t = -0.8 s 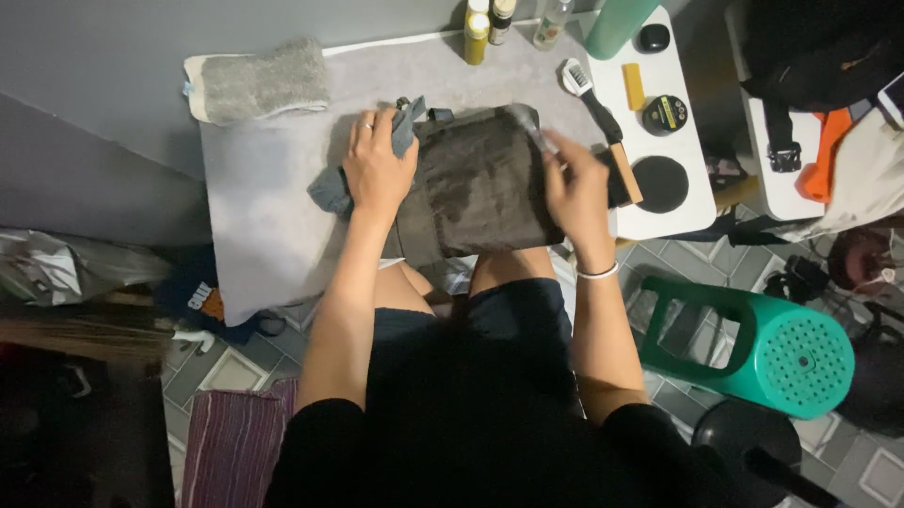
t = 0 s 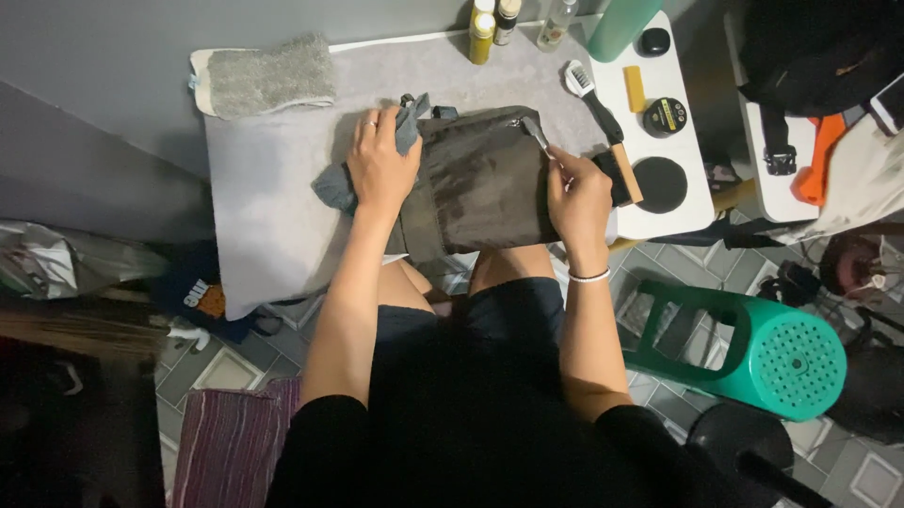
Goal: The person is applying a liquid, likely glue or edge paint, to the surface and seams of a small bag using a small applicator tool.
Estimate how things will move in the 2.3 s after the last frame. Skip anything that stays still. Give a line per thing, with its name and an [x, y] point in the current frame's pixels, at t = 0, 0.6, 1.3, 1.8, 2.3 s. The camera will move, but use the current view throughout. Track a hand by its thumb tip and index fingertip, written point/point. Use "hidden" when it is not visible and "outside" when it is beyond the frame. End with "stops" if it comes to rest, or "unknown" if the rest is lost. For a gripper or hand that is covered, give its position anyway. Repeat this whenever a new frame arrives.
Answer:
blue-gray cloth: [364, 164] [362, 162] [365, 161] [362, 162] [470, 148]
small applicator brush: [545, 147] [544, 140] [550, 152] [545, 147] [565, 152]
left hand: [413, 133]/[396, 112] [411, 134]/[395, 112] [410, 135]/[394, 114] [412, 135]/[397, 111] [534, 149]/[542, 121]
right hand: [558, 166]/[550, 147] [556, 158]/[549, 142] [559, 167]/[552, 155] [550, 152]/[541, 141] [554, 165]/[571, 145]

